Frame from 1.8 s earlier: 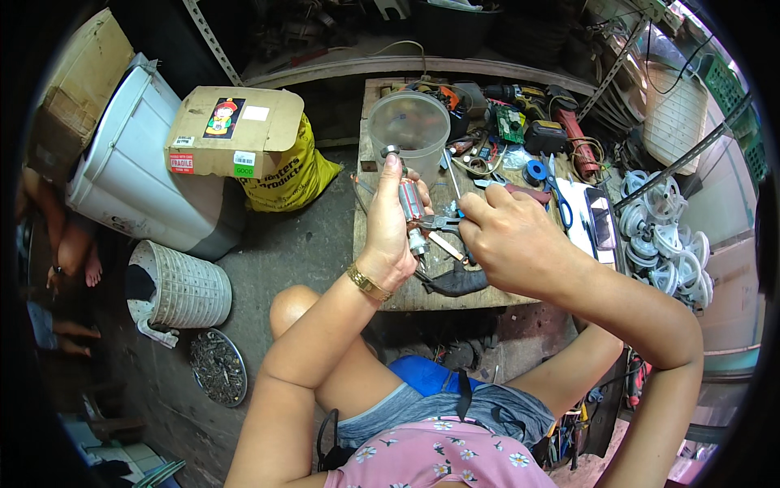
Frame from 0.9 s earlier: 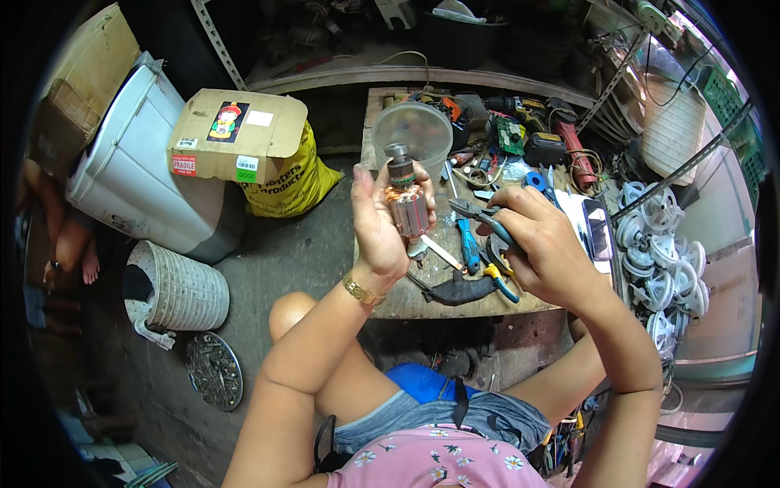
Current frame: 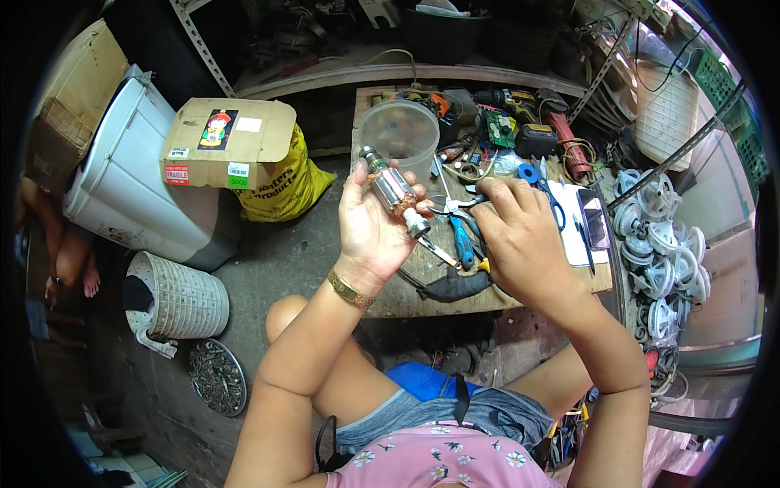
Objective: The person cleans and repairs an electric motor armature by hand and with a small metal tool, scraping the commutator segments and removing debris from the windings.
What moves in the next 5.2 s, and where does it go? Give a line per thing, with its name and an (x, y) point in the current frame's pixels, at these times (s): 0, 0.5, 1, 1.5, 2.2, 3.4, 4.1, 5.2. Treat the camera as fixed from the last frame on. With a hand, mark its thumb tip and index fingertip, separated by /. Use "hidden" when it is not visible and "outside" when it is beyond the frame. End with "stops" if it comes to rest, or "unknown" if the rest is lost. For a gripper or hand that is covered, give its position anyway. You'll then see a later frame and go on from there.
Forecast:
copper-wound motor armature: (392, 190) (389, 188) (384, 193) (405, 202) (398, 192) (386, 192) (411, 196) (409, 211)
teal-handled cutting pliers: (456, 207) (444, 207) (429, 208) (437, 212) (445, 209) (433, 215) (466, 196) (443, 194)
left hand: (358, 164)/(396, 162) (365, 167)/(379, 166) (366, 165)/(374, 171) (393, 174)/(412, 184) (381, 167)/(391, 172) (381, 165)/(376, 167) (387, 166)/(415, 172) (396, 167)/(415, 187)
right hand: (489, 229)/(484, 214) (473, 229)/(473, 218) (460, 234)/(465, 230) (472, 223)/(470, 216) (482, 228)/(481, 221) (461, 237)/(464, 234) (499, 211)/(495, 194) (481, 199)/(467, 180)

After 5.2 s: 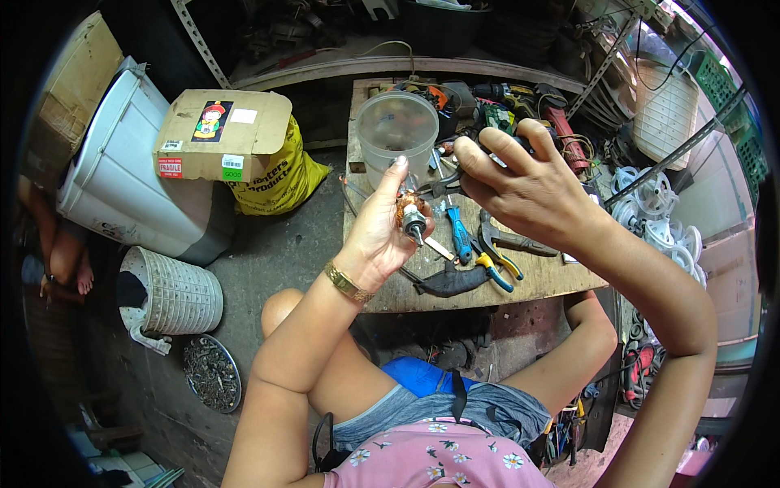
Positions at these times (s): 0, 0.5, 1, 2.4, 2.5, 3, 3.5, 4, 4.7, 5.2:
copper-wound motor armature: (408, 204) (412, 210) (406, 203) (414, 194) (414, 194) (418, 205) (397, 190) (393, 185) stops
teal-handled cutting pliers: (444, 187) (443, 192) (439, 191) (450, 193) (447, 193) (521, 105) (422, 115) (426, 116) (442, 135) (450, 143)
left hand: (395, 158)/(414, 179) (399, 169)/(420, 196) (397, 164)/(422, 184) (398, 158)/(435, 173) (397, 158)/(434, 173) (402, 170)/(436, 183) (375, 155)/(423, 157) (370, 157)/(415, 161) (367, 158)/(405, 164) (361, 156)/(399, 160)
right hand: (483, 192)/(469, 173) (481, 195)/(472, 184) (476, 206)/(470, 200) (489, 217)/(471, 199) (486, 216)/(472, 202) (516, 147)/(501, 142) (449, 129)/(440, 127) (453, 129)/(449, 124) (472, 148)/(465, 143) (472, 164)/(457, 148)

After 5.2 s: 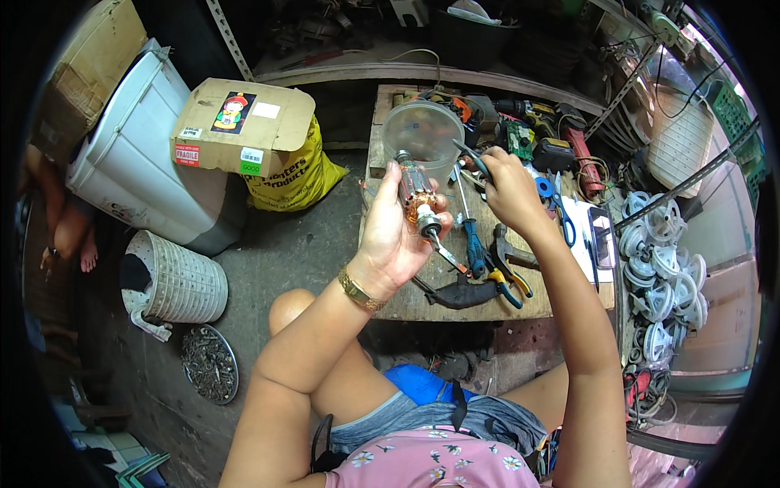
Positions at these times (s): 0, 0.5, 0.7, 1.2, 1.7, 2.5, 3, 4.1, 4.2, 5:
copper-wound motor armature: (416, 192) (417, 191) (415, 191) (413, 190) (408, 186) (406, 188) (409, 194) (429, 205) stops
teal-handled cutting pliers: (473, 157) (490, 198) (484, 208) (482, 233) (475, 240) (463, 233) (462, 228) (467, 232) (466, 231) (466, 240)
left hand: (388, 163)/(426, 171) (384, 162)/(423, 171) (383, 162)/(423, 167) (379, 160)/(426, 160) (372, 159)/(423, 156) (382, 161)/(425, 155) (382, 162)/(419, 152) (414, 176)/(453, 178) (413, 176)/(452, 178) (401, 175)/(438, 178)
right hand: (493, 180)/(480, 163) (486, 224)/(476, 215) (492, 244)/(480, 226) (499, 258)/(489, 241) (497, 264)/(485, 248) (491, 265)/(482, 244) (493, 261)/(484, 240) (507, 253)/(503, 245) (506, 254)/(503, 247) (503, 266)/(504, 259)

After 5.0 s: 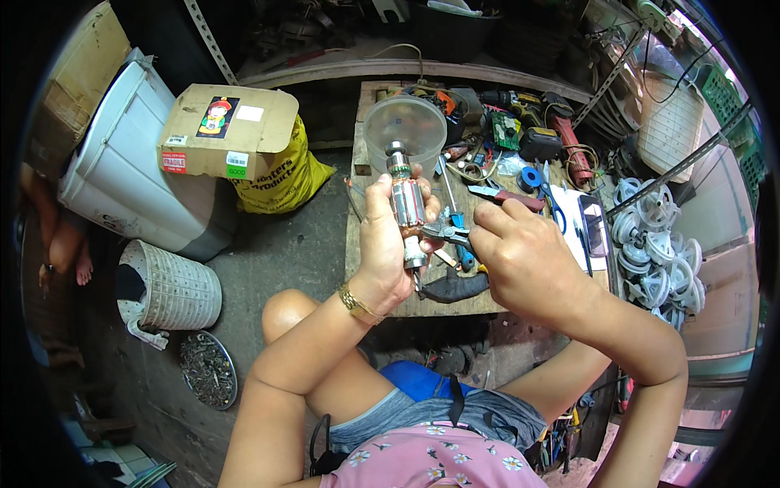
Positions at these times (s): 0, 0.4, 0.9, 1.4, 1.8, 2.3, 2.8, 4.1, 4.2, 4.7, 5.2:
copper-wound motor armature: (407, 204) (414, 205) (414, 204) (418, 211) (417, 210) (428, 214) (437, 222) (441, 217) (441, 216) (441, 223) (447, 232)
teal-handled cutting pliers: (451, 233) (457, 234) (470, 225) (461, 218) (458, 217) (464, 220) (471, 229) (478, 225) (476, 230) (477, 233) (516, 209)
left hand: (381, 171)/(419, 171) (397, 173)/(435, 176) (393, 173)/(432, 175) (399, 187)/(434, 190) (399, 184)/(432, 191) (415, 189)/(446, 202) (423, 195)/(453, 210) (433, 190)/(467, 203) (430, 187)/(464, 200) (433, 197)/(462, 209) (437, 202)/(467, 216)
right hand: (489, 258)/(491, 250) (493, 251)/(492, 244) (508, 249)/(503, 238) (496, 228)/(492, 209) (494, 227)/(493, 214) (502, 235)/(499, 213) (509, 234)/(511, 227) (511, 241)/(506, 227) (507, 243)/(502, 230) (502, 246)/(496, 234) (534, 238)/(519, 233)

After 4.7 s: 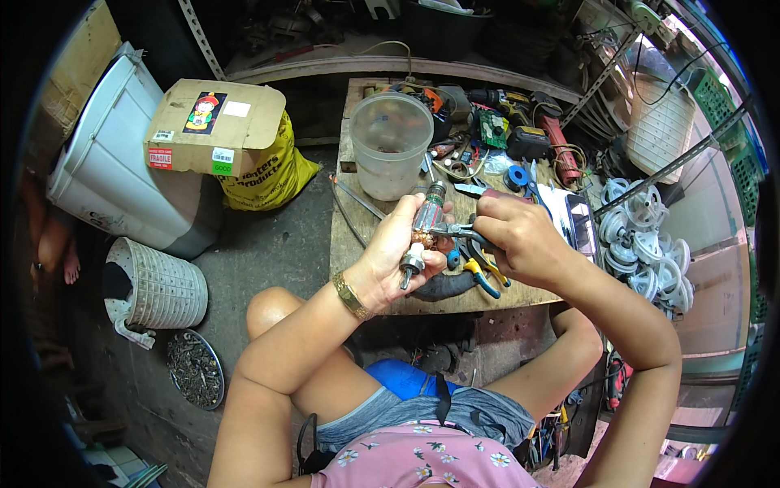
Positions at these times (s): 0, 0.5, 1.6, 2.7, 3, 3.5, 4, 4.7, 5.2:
copper-wound motor armature: (427, 222) (434, 228) (417, 218) (417, 198) (430, 213) (443, 223) (517, 254) (424, 247) (392, 272)
teal-handled cutting pliers: (463, 232) (503, 208) (450, 232) (433, 261) (419, 243) (426, 248) (432, 254) (438, 256) (438, 256)
left hand: (419, 196)/(449, 207) (423, 200)/(453, 215) (389, 192)/(417, 195) (348, 159)/(380, 154) (362, 168)/(390, 163) (338, 170)/(384, 163) (349, 179)/(403, 175) (377, 200)/(388, 203) (349, 243)/(350, 241)
right hand: (489, 245)/(483, 234) (521, 238)/(506, 233) (484, 250)/(488, 244) (435, 281)/(443, 273) (430, 263)/(435, 255) (434, 260)/(439, 251) (439, 261)/(442, 252) (533, 261)/(537, 257) (491, 246)/(496, 237)

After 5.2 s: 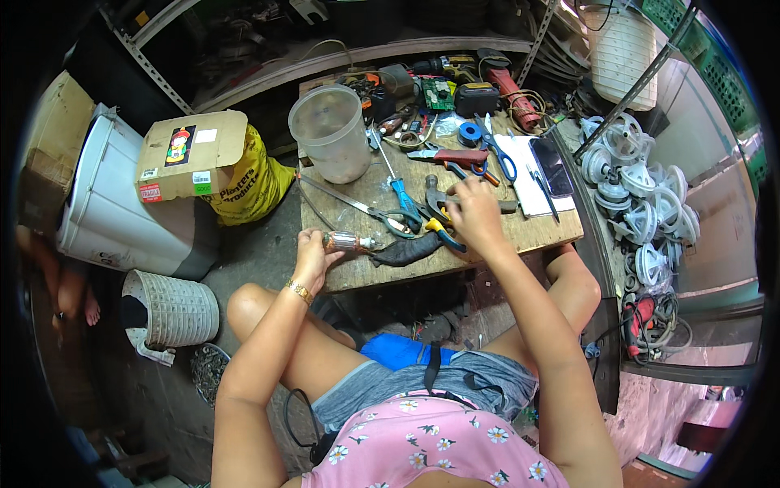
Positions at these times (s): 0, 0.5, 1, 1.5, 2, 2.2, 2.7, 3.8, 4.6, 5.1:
copper-wound motor armature: (344, 242) (345, 260) (342, 263) (340, 268) (345, 273) (345, 273) (345, 273) (336, 276) stops
blue-handled screwdriver: (400, 192) (399, 177) (445, 165) (456, 157) (454, 178) (454, 186) (508, 253) (383, 258) (356, 257) hidden
left hand: (319, 229)/(321, 227) (337, 256)/(342, 243) (339, 259)/(340, 244) (345, 269)/(348, 249) (410, 180)/(392, 156) (410, 155)/(398, 137) (367, 246)/(374, 218) (352, 277)/(358, 255) (352, 277)/(359, 253) (348, 285)/(347, 243)
right hand: (450, 203)/(454, 194) (398, 189)/(415, 182) (449, 175)/(460, 165) (472, 158)/(467, 142) (463, 172)/(460, 177) (462, 181)/(458, 183) (530, 276)/(523, 259) (418, 255)/(411, 246) (385, 250)/(382, 240) (331, 249)/(332, 240)

